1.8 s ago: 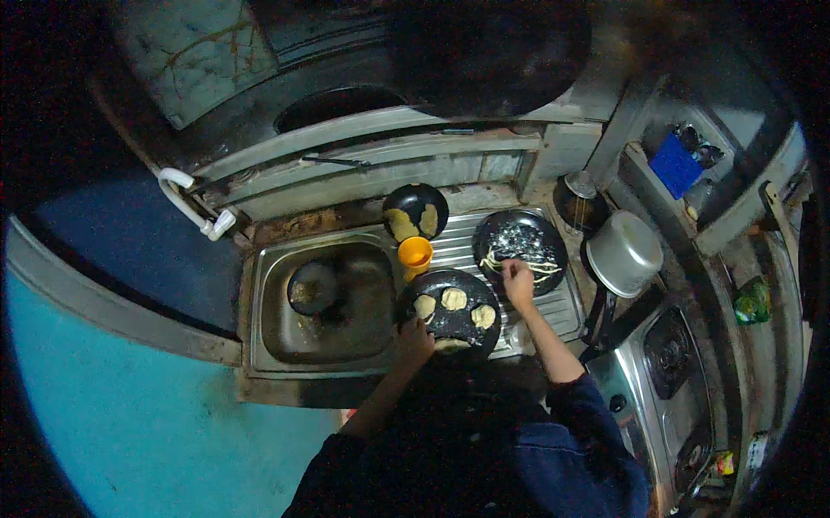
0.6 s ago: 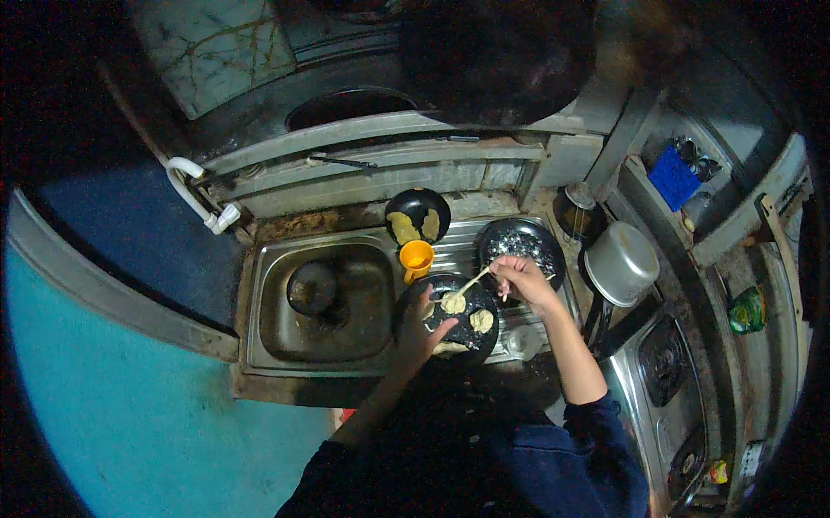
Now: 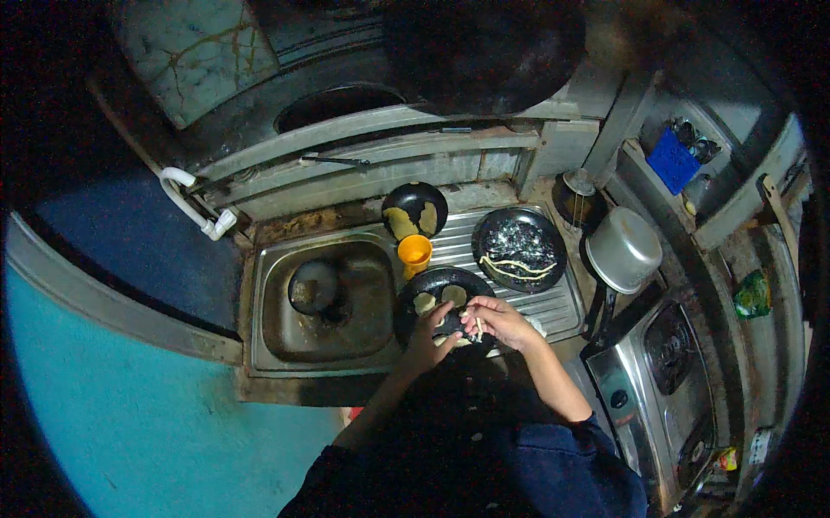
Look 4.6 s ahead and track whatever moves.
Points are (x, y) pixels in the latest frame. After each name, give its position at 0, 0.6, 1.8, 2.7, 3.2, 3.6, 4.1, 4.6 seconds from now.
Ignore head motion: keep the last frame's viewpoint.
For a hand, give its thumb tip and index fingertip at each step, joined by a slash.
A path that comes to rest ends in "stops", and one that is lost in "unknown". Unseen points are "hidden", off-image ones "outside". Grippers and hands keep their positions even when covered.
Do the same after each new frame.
thin dough strip: (477, 324) (449, 333) (446, 331) (445, 330) (453, 332) (458, 325) (448, 333) (447, 337)
left hand: (452, 325)/(451, 312) (449, 341)/(448, 329) (441, 334)/(435, 330) (443, 336)/(440, 326) (432, 330)/(433, 339) (425, 326)/(429, 327) (440, 331)/(448, 328) (444, 336)/(445, 327)
right hand: (475, 310)/(469, 310) (463, 305)/(452, 321) (454, 335)/(453, 335) (453, 333)/(453, 333) (454, 334)/(457, 329) (461, 315)/(452, 323) (452, 336)/(445, 332) (451, 339)/(448, 340)

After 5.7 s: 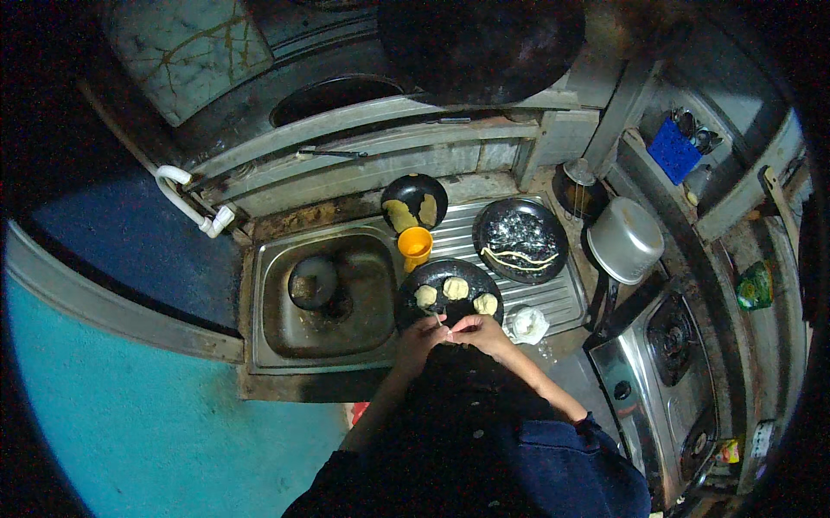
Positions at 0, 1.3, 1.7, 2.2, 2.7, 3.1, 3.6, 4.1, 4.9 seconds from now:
left hand: (445, 332)/(444, 320) (437, 328)/(442, 324) (426, 324)/(428, 326) (447, 342)/(446, 318) (443, 334)/(442, 321) (446, 340)/(447, 327) (433, 331)/(428, 317) (446, 340)/(435, 314) (448, 337)/(449, 334)

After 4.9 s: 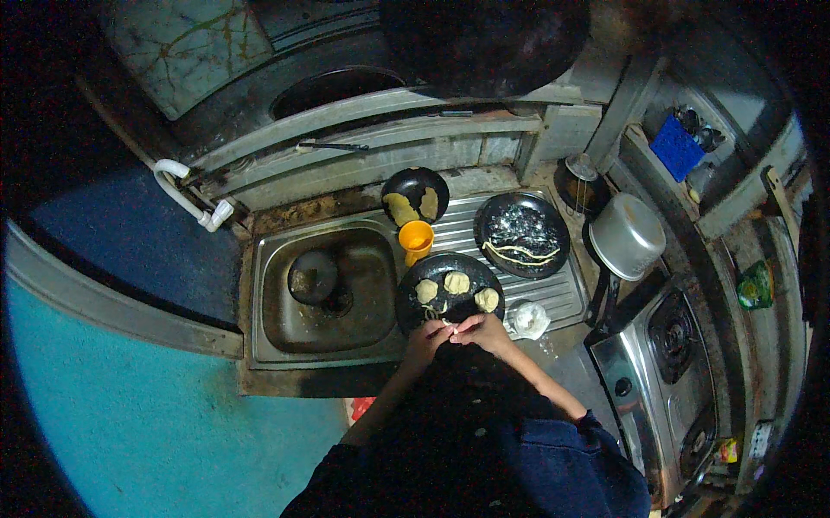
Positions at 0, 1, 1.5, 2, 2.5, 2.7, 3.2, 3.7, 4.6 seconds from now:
thin dough strip: (450, 329) (450, 332) (448, 331) (446, 333) (447, 301) (449, 301) (455, 297) (472, 303) (470, 311)
left hand: (449, 333)/(450, 329) (449, 332)/(439, 316) (445, 329)/(434, 316) (444, 331)/(434, 312) (443, 297)/(448, 280) (450, 290)/(456, 266) (402, 286)/(400, 277) (468, 311)/(459, 303) (469, 318)/(465, 305)
right hand: (455, 340)/(459, 334) (454, 337)/(453, 332) (457, 337)/(454, 330) (453, 344)/(454, 341) (455, 313)/(451, 308) (448, 313)/(445, 302) (485, 300)/(481, 305) (482, 306)/(479, 301) (480, 313)/(482, 312)

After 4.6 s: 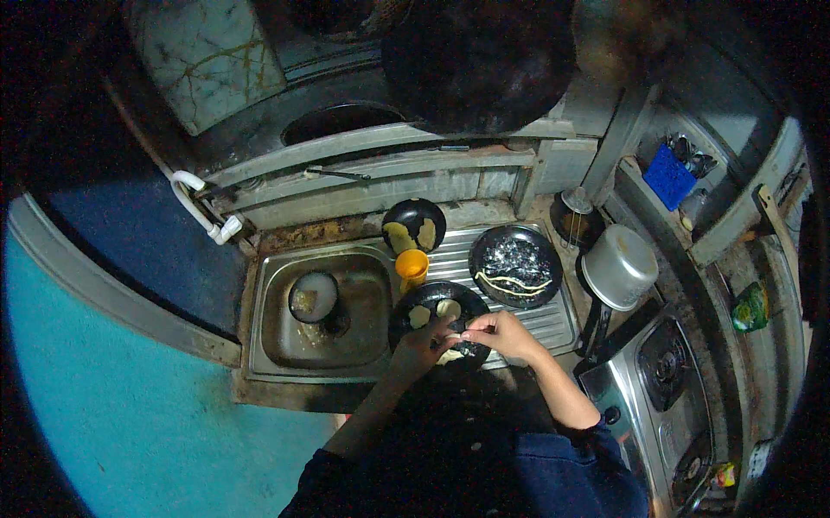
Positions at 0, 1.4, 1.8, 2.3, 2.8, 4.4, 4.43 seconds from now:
thin dough strip: (458, 335) (453, 340) (462, 338) (519, 296) (546, 234) (520, 268) (520, 269)
left hand: (456, 343)/(453, 330) (454, 345)/(452, 340) (447, 341)/(444, 337) (456, 350)/(453, 347) (434, 356)/(432, 351) stops
right hand: (466, 338)/(469, 337) (464, 339)/(463, 337) (479, 341)/(479, 343) (548, 252)/(540, 260) (543, 209)/(537, 215) (559, 267)/(571, 269) (560, 265)/(571, 268)

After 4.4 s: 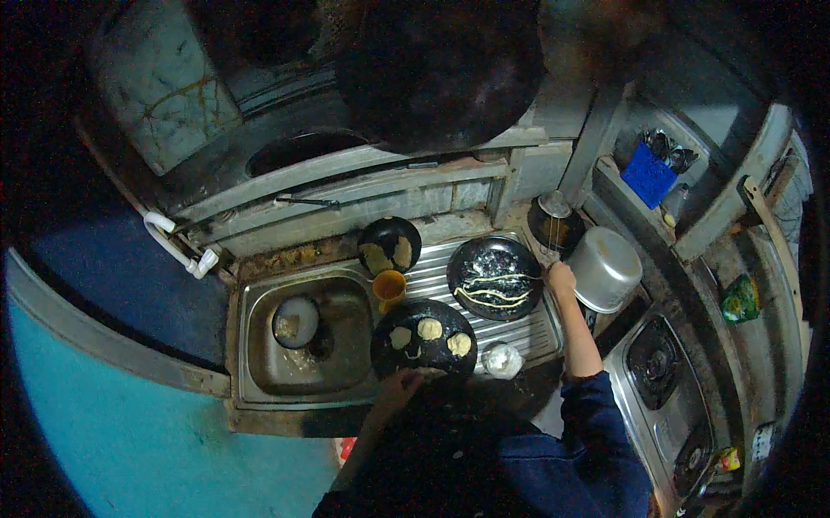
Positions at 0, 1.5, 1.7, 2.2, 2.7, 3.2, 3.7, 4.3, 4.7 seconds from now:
thin dough strip: (425, 370) (485, 284) (477, 283) (474, 288) (471, 296) (425, 309) (458, 306) (452, 370) (452, 370)
left hand: (420, 379)/(415, 373) (476, 297)/(480, 292) (473, 296)/(477, 291) (467, 299)/(472, 296) (464, 303)/(469, 302) (432, 289)/(435, 281) (423, 274)/(422, 262) (444, 275)/(432, 267) (422, 312)/(413, 305)
right hand: (543, 269)/(555, 271) (491, 296)/(496, 289) (487, 294)/(489, 288) (486, 302)/(487, 289) (483, 308)/(484, 297) (466, 324)/(462, 319) (466, 316)/(459, 321) (523, 282)/(528, 270) (492, 298)/(493, 291)

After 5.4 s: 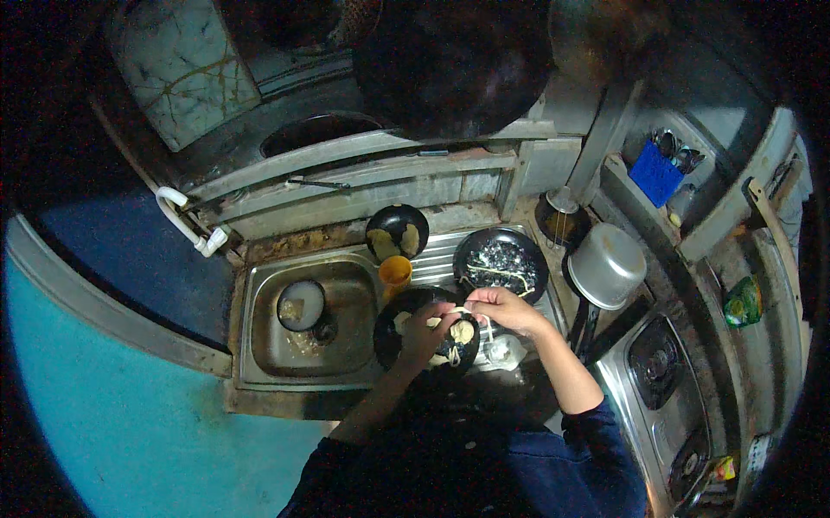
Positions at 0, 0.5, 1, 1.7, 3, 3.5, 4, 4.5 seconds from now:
thin dough strip: (469, 311) (436, 335) (426, 337) (427, 344) stops
left hand: (457, 321)/(449, 305) (422, 333)/(423, 343) (424, 342)/(421, 327) (416, 353)/(414, 347) (424, 347)/(425, 347) (415, 346)/(420, 357) (422, 342)/(425, 343) (426, 350)/(423, 343)
right hand: (469, 307)/(467, 314) (446, 338)/(447, 334) (436, 341)/(431, 347) (438, 348)/(441, 344) (438, 355)/(439, 352) (435, 352)/(439, 351) (434, 357)/(436, 350) (438, 348)/(437, 353)

